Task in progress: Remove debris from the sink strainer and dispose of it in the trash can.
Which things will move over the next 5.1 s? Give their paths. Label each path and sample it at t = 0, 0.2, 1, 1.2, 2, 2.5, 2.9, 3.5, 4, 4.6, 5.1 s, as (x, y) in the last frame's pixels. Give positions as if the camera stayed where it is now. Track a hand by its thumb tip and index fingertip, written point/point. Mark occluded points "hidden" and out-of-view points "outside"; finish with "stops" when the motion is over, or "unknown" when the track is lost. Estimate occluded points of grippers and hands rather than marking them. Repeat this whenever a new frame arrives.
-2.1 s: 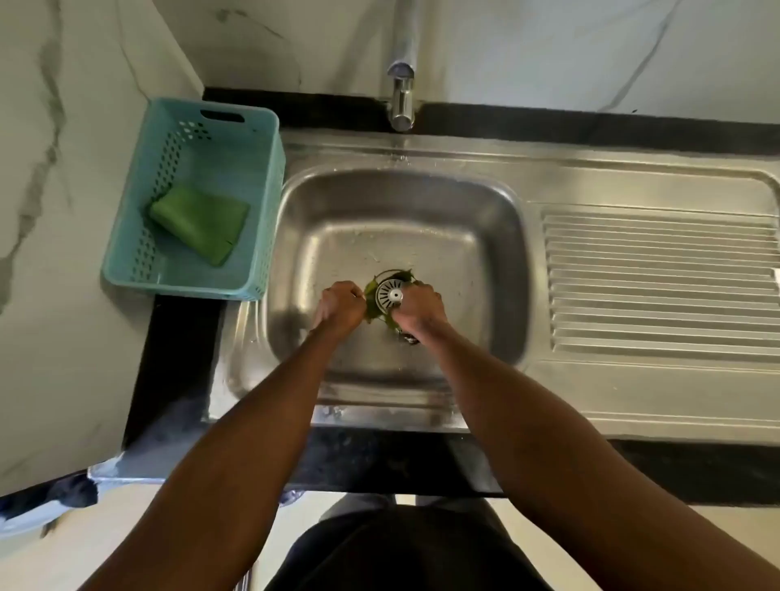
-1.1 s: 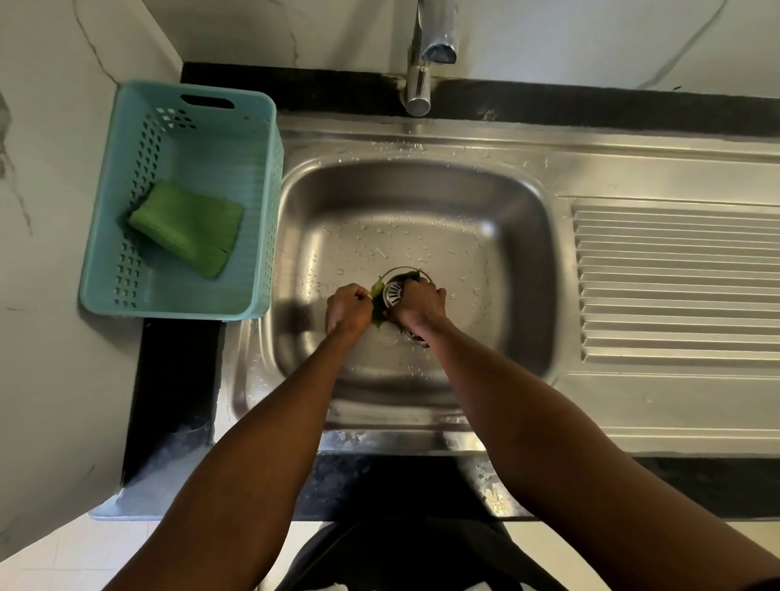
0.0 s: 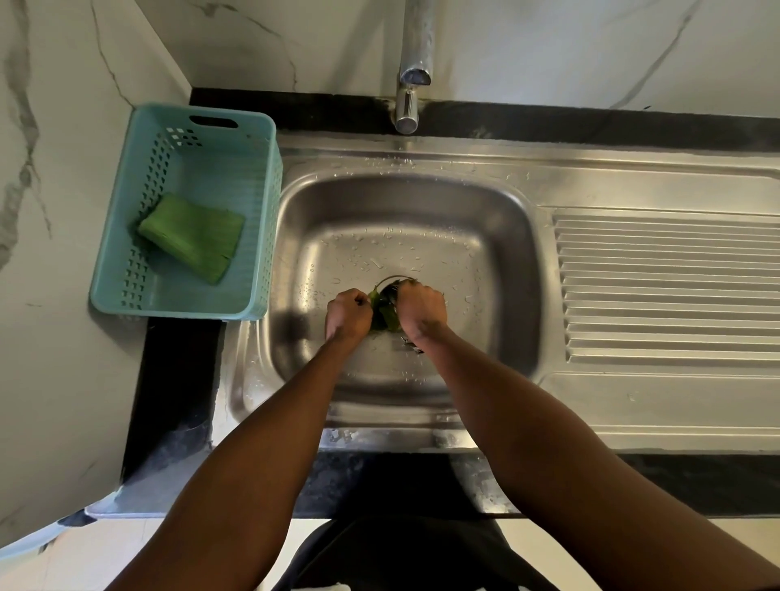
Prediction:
round metal sink strainer: (396, 294) (397, 296) (422, 291) (453, 283) (725, 275) (728, 278) (716, 274) stops
left hand: (363, 302)/(371, 300) (365, 301)/(371, 300) (379, 298)/(391, 293) (409, 285)/(418, 281) (683, 289)/(682, 291) (700, 285)/(703, 292) (701, 286)/(702, 295) (657, 293)/(654, 292) (436, 304)/(439, 298) (386, 317)/(367, 305) (389, 312)/(359, 296)
right hand: (401, 296)/(406, 297) (401, 299)/(407, 291) (443, 284)/(430, 294) (466, 286)/(473, 281) (767, 280)/(772, 272) (745, 285)/(752, 275) (724, 295)/(743, 273) (729, 287)/(722, 275) (509, 293)/(497, 293) (444, 319)/(437, 303) (432, 318)/(424, 296)

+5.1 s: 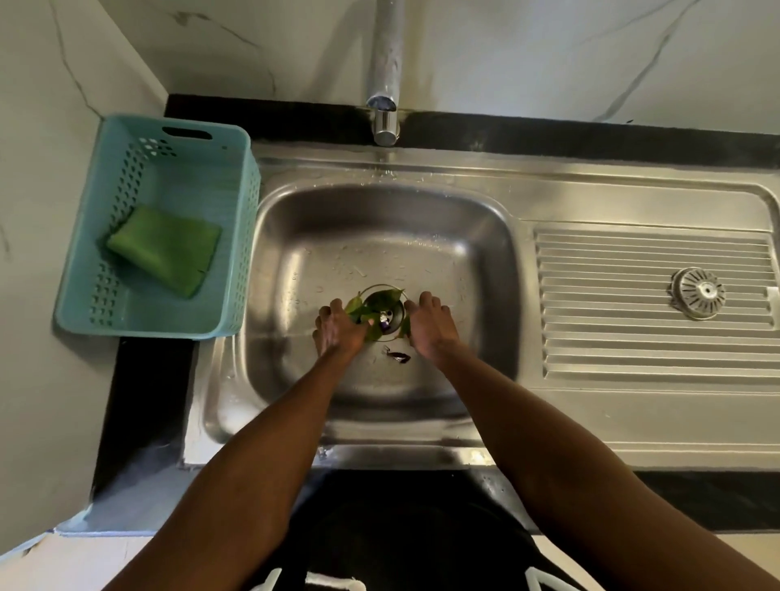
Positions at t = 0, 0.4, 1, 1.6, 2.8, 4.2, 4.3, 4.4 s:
bunch of green leaves: (374, 311) (373, 309) (380, 307) (373, 317) (343, 309) (371, 311) stops
left hand: (371, 322)/(342, 306) (376, 320)/(343, 312) (367, 319)/(359, 322) (370, 314)/(370, 316) (346, 312)/(339, 307) (372, 320)/(363, 318) (373, 319)/(369, 316) (369, 312)/(369, 314)
right hand: (414, 329)/(407, 306) (416, 327)/(412, 311) (417, 321)/(417, 320) (380, 323)/(380, 320) (399, 304)/(398, 287) (391, 317)/(391, 318) stops

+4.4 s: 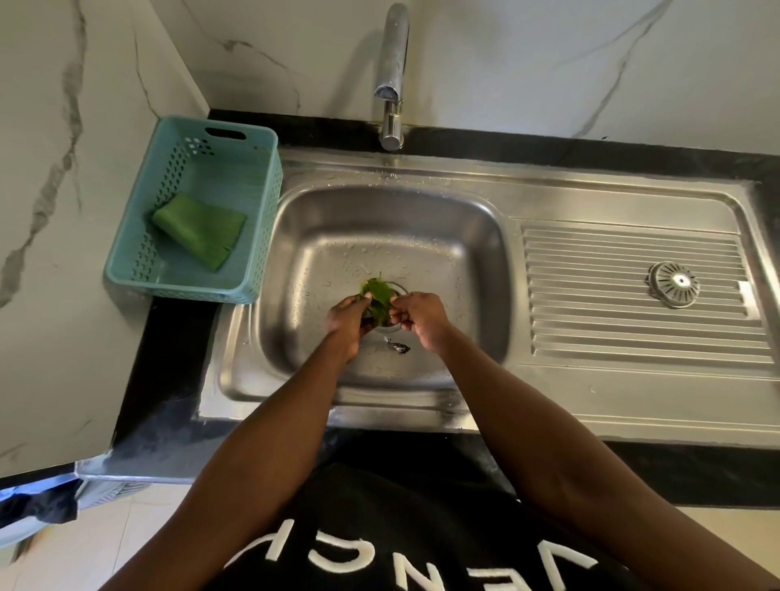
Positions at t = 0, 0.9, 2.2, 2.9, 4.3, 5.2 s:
bunch of green leaves: (377, 299) (359, 309) (346, 303) (349, 300) (232, 520) (248, 500)
purple and white scraps: (397, 346) (392, 341) (381, 312) (390, 298) (278, 515) (274, 486)
left hand: (372, 299)/(372, 300) (362, 305)/(354, 305) (345, 294)/(340, 293) (351, 299)/(338, 299) outside (232, 522)/(233, 519)
right hand: (394, 303)/(392, 307) (394, 347)/(389, 333) (388, 304)/(386, 302) (386, 305)/(392, 301) outside/(253, 585) (257, 508)/(256, 513)

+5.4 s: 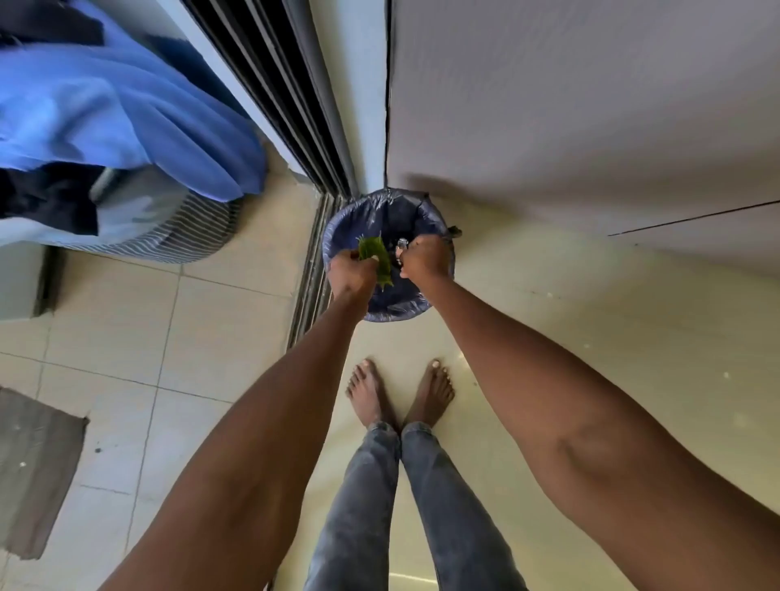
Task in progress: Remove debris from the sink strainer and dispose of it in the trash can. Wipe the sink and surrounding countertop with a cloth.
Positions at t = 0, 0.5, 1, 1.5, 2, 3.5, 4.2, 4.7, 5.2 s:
left hand: (377, 261)/(375, 263) (372, 258)/(370, 256) (373, 246)/(398, 252) unknown
right hand: (395, 250)/(399, 259) (404, 260)/(399, 247) (497, 255)/(463, 262) unknown

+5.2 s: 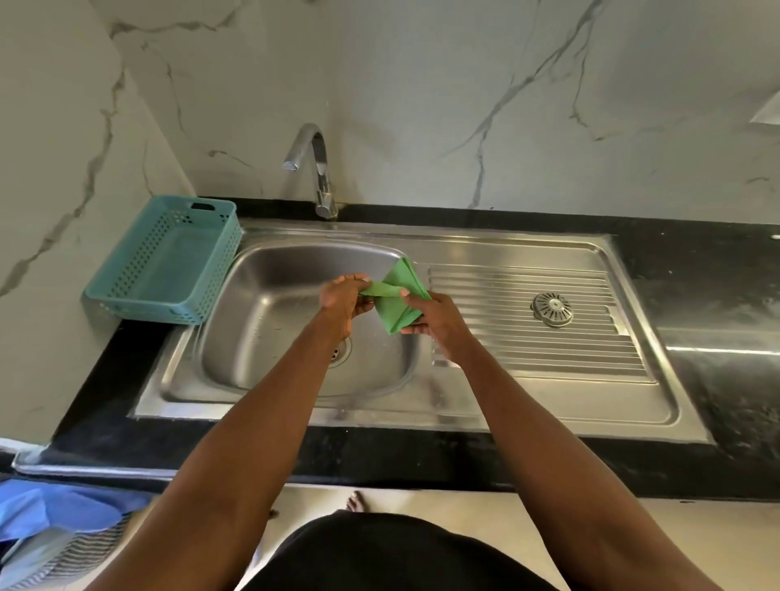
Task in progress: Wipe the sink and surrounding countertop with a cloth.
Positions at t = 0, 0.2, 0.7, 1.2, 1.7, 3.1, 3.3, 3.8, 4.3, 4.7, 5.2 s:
green cleaning cloth: (397, 296) (396, 292) (406, 276) (401, 284) (416, 292) (496, 306) (482, 304) (420, 270) (452, 255) (448, 256) (439, 252)
left hand: (368, 283)/(367, 279) (366, 293)/(369, 288) (403, 282)/(397, 273) (400, 275)/(405, 274) (417, 282)/(406, 275) (495, 293)/(486, 287) (470, 288)/(449, 283) (401, 264)/(400, 261) (387, 252)/(393, 240) (360, 249)/(367, 225) (375, 245)/(373, 230)
right hand: (402, 296)/(400, 299) (418, 274)/(412, 283) (413, 252)/(410, 263) (399, 268)/(398, 268) (424, 281)/(421, 270) (515, 288)/(515, 287) (488, 286)/(492, 282) (446, 251)/(443, 249) (418, 246)/(452, 240) (407, 250)/(446, 237) (414, 263)/(415, 244)

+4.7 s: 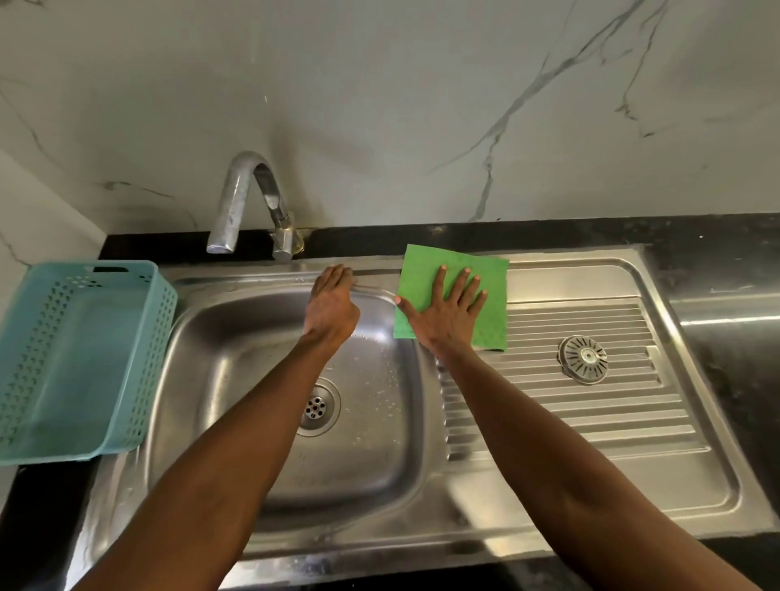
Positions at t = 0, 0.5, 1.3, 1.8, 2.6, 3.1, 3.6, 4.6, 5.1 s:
green cleaning cloth: (452, 297) (439, 289) (441, 280) (525, 263) (470, 261) (422, 278) (486, 274) (647, 325) (680, 420)
left hand: (338, 300)/(344, 263) (357, 291)/(352, 268) (392, 300)/(388, 264) (399, 302)/(387, 264) (354, 298)/(345, 260) (383, 307)/(379, 267) (478, 328)/(472, 302) (540, 363)/(538, 329) (553, 431)/(550, 405)
right hand: (400, 297)/(447, 269) (409, 308)/(407, 280) (429, 306)/(430, 284) (520, 291)/(524, 274) (464, 288)/(472, 265) (423, 308)/(415, 280) (503, 303)/(485, 276) (660, 368)/(654, 334) (693, 473)/(683, 426)

